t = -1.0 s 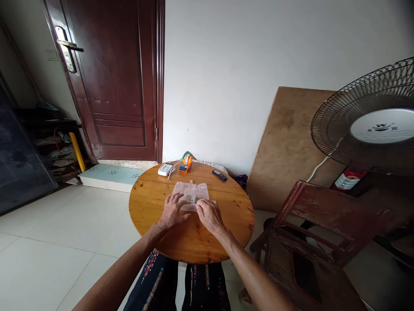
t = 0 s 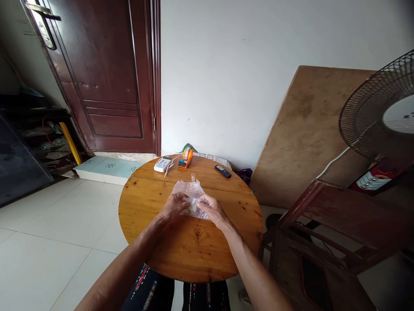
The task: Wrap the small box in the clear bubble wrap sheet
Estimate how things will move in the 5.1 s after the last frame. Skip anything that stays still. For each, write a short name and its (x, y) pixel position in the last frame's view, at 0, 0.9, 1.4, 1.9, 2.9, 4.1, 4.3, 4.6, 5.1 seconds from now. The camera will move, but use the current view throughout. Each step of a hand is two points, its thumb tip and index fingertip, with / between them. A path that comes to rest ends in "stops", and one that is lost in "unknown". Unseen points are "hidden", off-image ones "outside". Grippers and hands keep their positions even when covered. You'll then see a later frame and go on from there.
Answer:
left hand: (193, 204)/(189, 201) (193, 206)/(188, 204) (193, 205)/(187, 203) (191, 205)/(187, 204) (165, 207)/(159, 202) (184, 209)/(188, 211) (184, 209)/(189, 211) (186, 209)/(191, 212) (187, 210)/(190, 214)
right hand: (197, 203)/(198, 205) (194, 202)/(191, 205) (198, 202)/(198, 205) (192, 210)/(188, 209) (190, 210)/(186, 209) (187, 212)/(186, 204) (200, 208)/(193, 198) (208, 205)/(214, 196) (199, 201)/(199, 194)

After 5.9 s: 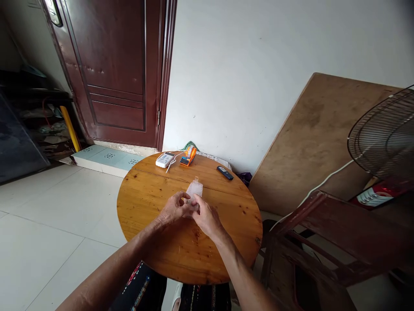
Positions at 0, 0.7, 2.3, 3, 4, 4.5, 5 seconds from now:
clear bubble wrap sheet: (194, 194) (193, 199) (193, 207) (193, 215) (194, 202) (194, 206) (193, 206)
left hand: (192, 205)/(190, 201) (189, 208)/(190, 203) (195, 210)/(190, 193) (186, 220)/(191, 206) (192, 207)/(189, 189) (190, 205)/(188, 190) (189, 205)/(190, 192)
right hand: (193, 210)/(190, 195) (199, 196)/(197, 196) (197, 206)/(194, 207) (199, 217)/(191, 211) (195, 191)/(195, 191) (196, 189)/(197, 197) (198, 190)/(194, 196)

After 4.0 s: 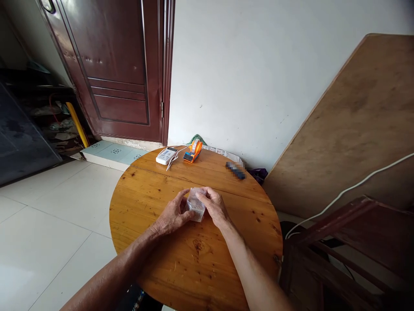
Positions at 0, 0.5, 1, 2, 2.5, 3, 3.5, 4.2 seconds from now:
left hand: (192, 213)/(190, 190) (190, 210)/(190, 191) (189, 209)/(192, 193) (187, 205)/(188, 192) (189, 202)/(188, 193) stops
right hand: (197, 193)/(197, 193) (198, 191)/(199, 200) (200, 193)/(196, 200) (200, 196)/(196, 199) (197, 200)/(193, 201) (197, 200)/(192, 201) (197, 202)/(190, 201) (197, 205)/(189, 202)

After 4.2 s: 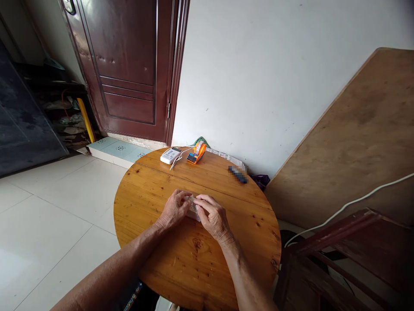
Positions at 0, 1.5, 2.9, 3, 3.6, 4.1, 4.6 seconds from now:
small cream box with barcode: hidden hidden (195, 206) (197, 207) (197, 208) (197, 207) (198, 214)
left hand: (189, 201)/(192, 196) (190, 205)/(193, 205) (187, 207)/(188, 199) (188, 207)/(190, 199) (185, 205)/(185, 197) (190, 207)/(190, 198) (194, 210)/(192, 199)
right hand: (199, 205)/(191, 202) (202, 204)/(196, 202) (198, 215)/(196, 191) (199, 215)/(196, 192) (209, 209)/(202, 196) (203, 207)/(200, 204) (207, 196)/(205, 197)

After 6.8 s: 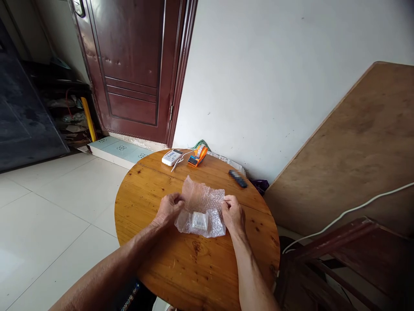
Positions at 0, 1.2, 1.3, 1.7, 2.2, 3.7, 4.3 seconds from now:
clear bubble wrap sheet: (201, 208) (201, 210) (201, 211) (198, 227) (200, 228) (198, 225) (198, 222)
left hand: (182, 203)/(185, 205) (192, 214)/(192, 208) (195, 223)/(193, 218) (193, 295)/(188, 280) (197, 245)/(192, 207) (205, 248)/(194, 208) (196, 217)/(192, 196)
right hand: (225, 202)/(222, 199) (224, 204)/(223, 197) (224, 204)/(223, 198) (224, 205)/(223, 199) (222, 204)/(222, 198) (203, 210)/(202, 199) (203, 200)/(205, 191)

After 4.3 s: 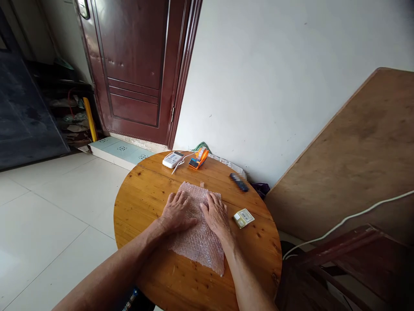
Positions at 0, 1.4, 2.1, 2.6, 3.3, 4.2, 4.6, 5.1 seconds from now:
small cream box with barcode: (243, 219) (243, 219) (240, 215) (204, 211) (196, 215) stops
clear bubble wrap sheet: (198, 226) (197, 225) (197, 225) (197, 225) (195, 219) (197, 221) (196, 218) (196, 223)
left hand: (196, 221)/(192, 200) (197, 246)/(198, 224) (187, 228)/(187, 214) stops
right hand: (203, 203)/(205, 194) (215, 206)/(209, 197) (232, 213)/(240, 201) (204, 216)/(198, 196) (198, 221)/(195, 201) (199, 225)/(195, 201) (199, 224)/(194, 204) (198, 224)/(194, 204)

